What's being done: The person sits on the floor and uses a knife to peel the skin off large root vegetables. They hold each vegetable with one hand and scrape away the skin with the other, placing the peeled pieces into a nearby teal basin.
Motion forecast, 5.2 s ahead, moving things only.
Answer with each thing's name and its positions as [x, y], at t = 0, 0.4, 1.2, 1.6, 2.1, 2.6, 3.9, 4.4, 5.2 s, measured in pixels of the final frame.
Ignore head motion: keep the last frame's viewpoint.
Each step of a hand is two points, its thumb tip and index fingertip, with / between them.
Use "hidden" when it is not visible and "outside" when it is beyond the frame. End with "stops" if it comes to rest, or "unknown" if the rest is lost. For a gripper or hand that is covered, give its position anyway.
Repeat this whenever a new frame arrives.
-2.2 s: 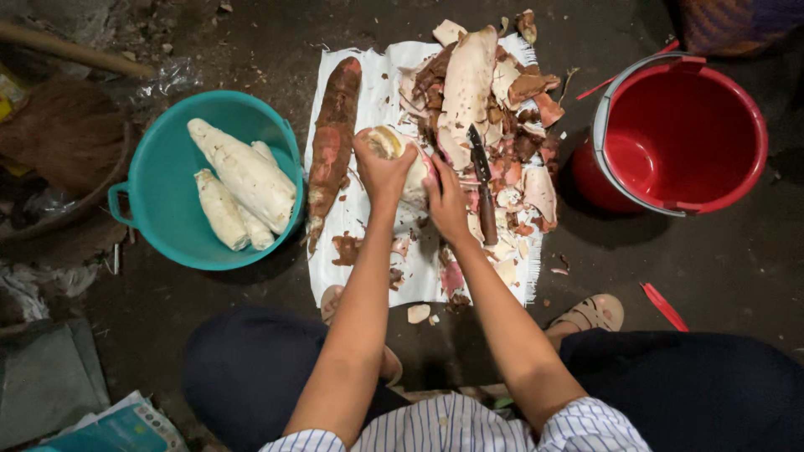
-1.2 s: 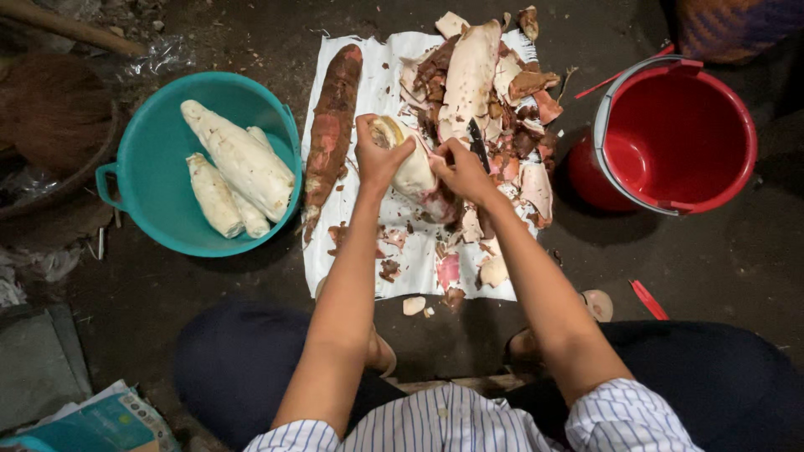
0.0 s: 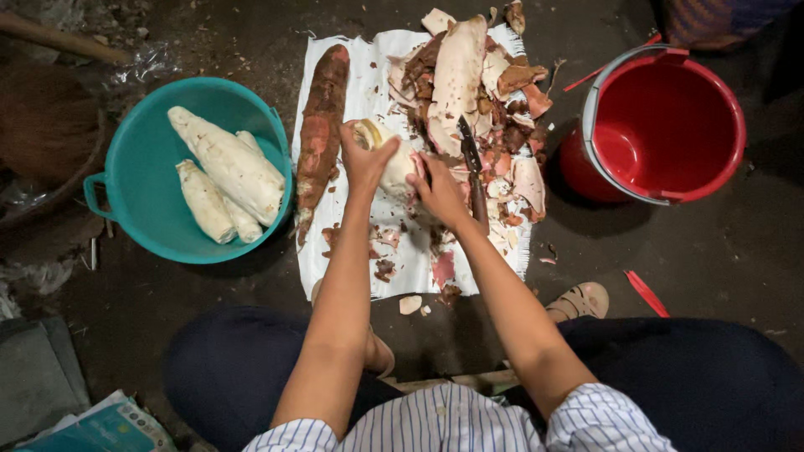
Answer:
large partly peeled cassava root: [394, 163] [394, 175] [410, 197] [413, 193] [414, 193] [413, 190] [420, 187] stops
knife with dark wooden handle: [474, 172] [474, 172] [467, 163] [444, 188] [442, 188] [438, 172] [451, 160] [455, 163] [462, 168]
left hand: [395, 138]/[360, 124] [384, 142]/[352, 138] [416, 194]/[379, 178] [423, 198]/[407, 170] [427, 196]/[401, 160] stops
right hand: [412, 175]/[423, 150] [404, 149]/[410, 153] [475, 200]/[495, 187] [466, 210]/[480, 191] [456, 202]/[451, 196] [461, 198]/[444, 187] [457, 177]/[458, 171] [443, 185]/[446, 172] [486, 200]/[464, 179]

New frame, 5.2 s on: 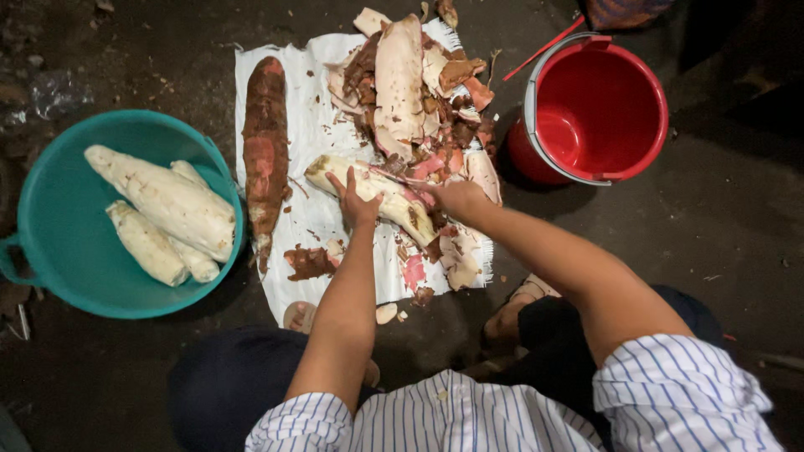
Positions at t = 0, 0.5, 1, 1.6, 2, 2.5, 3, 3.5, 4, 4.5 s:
knife with dark wooden handle: [415, 185] [404, 178] [427, 198] [401, 191] [403, 187] [415, 204] [414, 236] [424, 227] [435, 194] [428, 229]
right hand: [443, 201]/[418, 182] [405, 185]/[404, 178] [434, 199]/[439, 205] [406, 194]/[409, 191] [424, 195]/[419, 190] [440, 226]/[421, 198] [425, 258]/[416, 231] [430, 233]/[421, 214] [449, 203]/[426, 197] [439, 247]/[433, 226]

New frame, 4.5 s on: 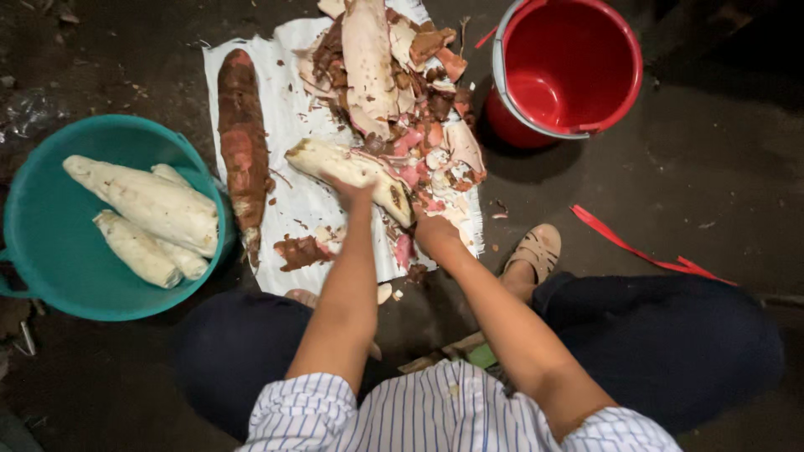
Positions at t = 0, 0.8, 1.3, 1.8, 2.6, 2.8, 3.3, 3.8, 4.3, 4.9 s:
large partly peeled cassava root: [353, 176] [353, 177] [350, 168] [342, 171] [345, 166] [342, 168] [345, 168] [337, 171] stops
knife with dark wooden handle: [412, 210] [422, 203] [440, 213] [438, 211] [399, 206] [394, 192] [421, 176] [408, 194] [374, 172] [398, 178]
left hand: [376, 175]/[328, 169] [384, 179]/[371, 195] [370, 169]/[358, 184] [355, 182]/[350, 182] [360, 177]/[319, 164] [362, 179]/[312, 162] [358, 177]/[310, 156] [348, 180]/[307, 155] [340, 166]/[296, 155] [341, 165]/[296, 150]
right hand: [424, 226]/[417, 206] [427, 211]/[422, 199] [447, 217]/[433, 204] [449, 213]/[435, 208] [407, 243]/[402, 209] [403, 219]/[394, 192] [434, 177]/[417, 173] [421, 201]/[408, 193] [380, 193]/[369, 175] [410, 181]/[393, 168]

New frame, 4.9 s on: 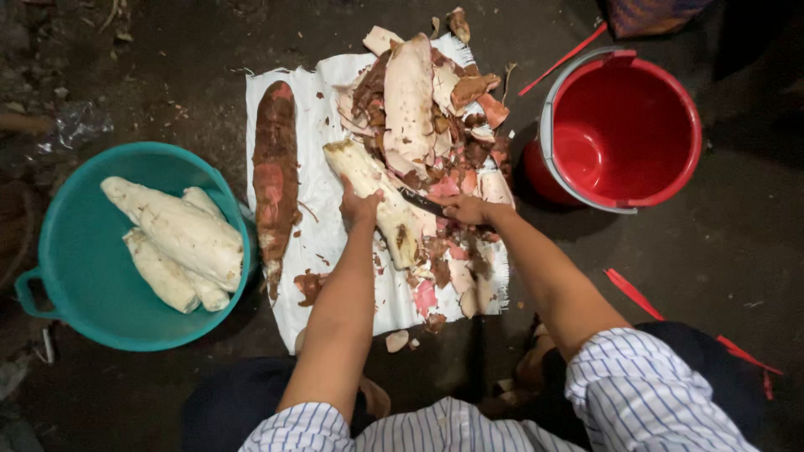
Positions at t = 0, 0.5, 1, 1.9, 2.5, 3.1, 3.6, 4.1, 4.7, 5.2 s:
large partly peeled cassava root: [376, 198] [374, 198] [372, 198] [374, 202] [374, 200] [377, 202] [374, 173] [379, 191] [382, 219] [360, 201]
knife with dark wooden handle: [437, 210] [436, 208] [408, 186] [434, 203] [463, 164] [475, 176] stops
broad pale piece of cassava peel: hidden hidden hidden hidden hidden hidden hidden [432, 203] [464, 241] [430, 185]
left hand: [382, 192]/[339, 174] [378, 194]/[338, 175] [379, 194]/[338, 176] [377, 199]/[337, 179] [384, 182]/[342, 192] [384, 190]/[356, 187] [388, 158]/[349, 144] [388, 169]/[338, 160] [390, 200]/[342, 177] [345, 172]/[283, 182]
right hand: [449, 214]/[432, 199] [444, 212]/[426, 194] [425, 210]/[402, 190] [434, 207]/[419, 198] [469, 197]/[461, 161] [399, 195]/[409, 175] [399, 197]/[410, 173] [410, 178]/[420, 166] [447, 192]/[446, 192] [401, 234]/[410, 203]

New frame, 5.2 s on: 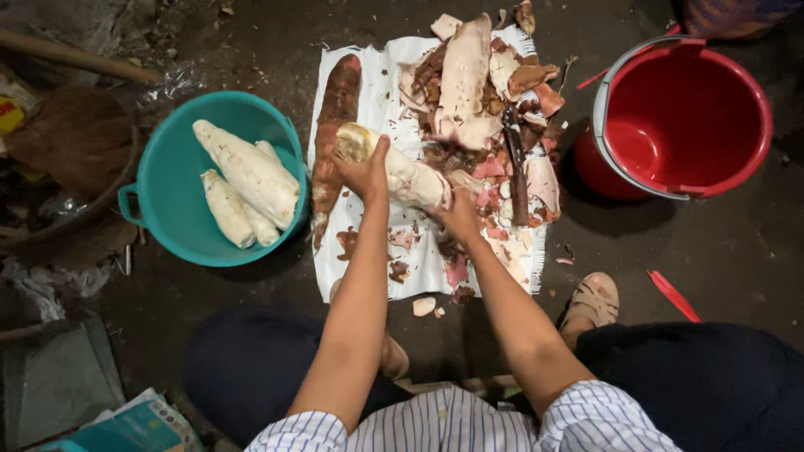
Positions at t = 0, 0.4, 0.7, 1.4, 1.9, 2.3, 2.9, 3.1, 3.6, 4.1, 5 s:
large partly peeled cassava root: [396, 169] [399, 171] [409, 178] [422, 203] [421, 198] [401, 195] [401, 202] [402, 201] [398, 199] [405, 203] [411, 219]
left hand: [385, 138]/[329, 143] [390, 138]/[341, 130] [383, 140]/[346, 133] [428, 218]/[446, 187] [420, 211]/[438, 185] [403, 217]/[401, 182] [399, 220]/[402, 190] [399, 217]/[402, 190] [417, 220]/[401, 181] [419, 222]/[403, 184] [412, 245]/[397, 204]
right hand: [431, 209]/[443, 180] [457, 201]/[449, 186] [464, 202]/[461, 194] [473, 209]/[476, 207] [471, 201]/[474, 194] [464, 184]/[452, 173] [452, 170]/[467, 162] [471, 141]/[474, 149] [441, 187]/[450, 169] [494, 154]/[489, 155] [513, 208]/[537, 189]

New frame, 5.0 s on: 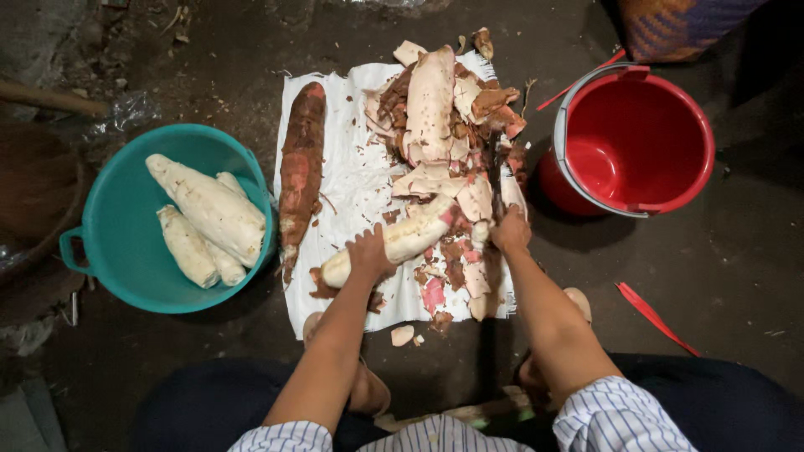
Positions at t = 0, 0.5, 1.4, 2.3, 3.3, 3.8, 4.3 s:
knife with dark wooden handle: [499, 201] [451, 213] [443, 219] [457, 180] [453, 204] [441, 191] [442, 195]
left hand: [393, 271]/[376, 229] [394, 270]/[395, 216] [392, 263]/[380, 226] [391, 252]/[381, 226] [401, 247]/[394, 232] [399, 247]/[398, 234] [397, 251]/[396, 243]
right hand: [491, 229]/[513, 209] [459, 223]/[470, 224] [443, 213]/[447, 209] [455, 194]/[468, 185] [455, 207]/[469, 208] [448, 186]/[449, 206] [450, 217]/[453, 221]

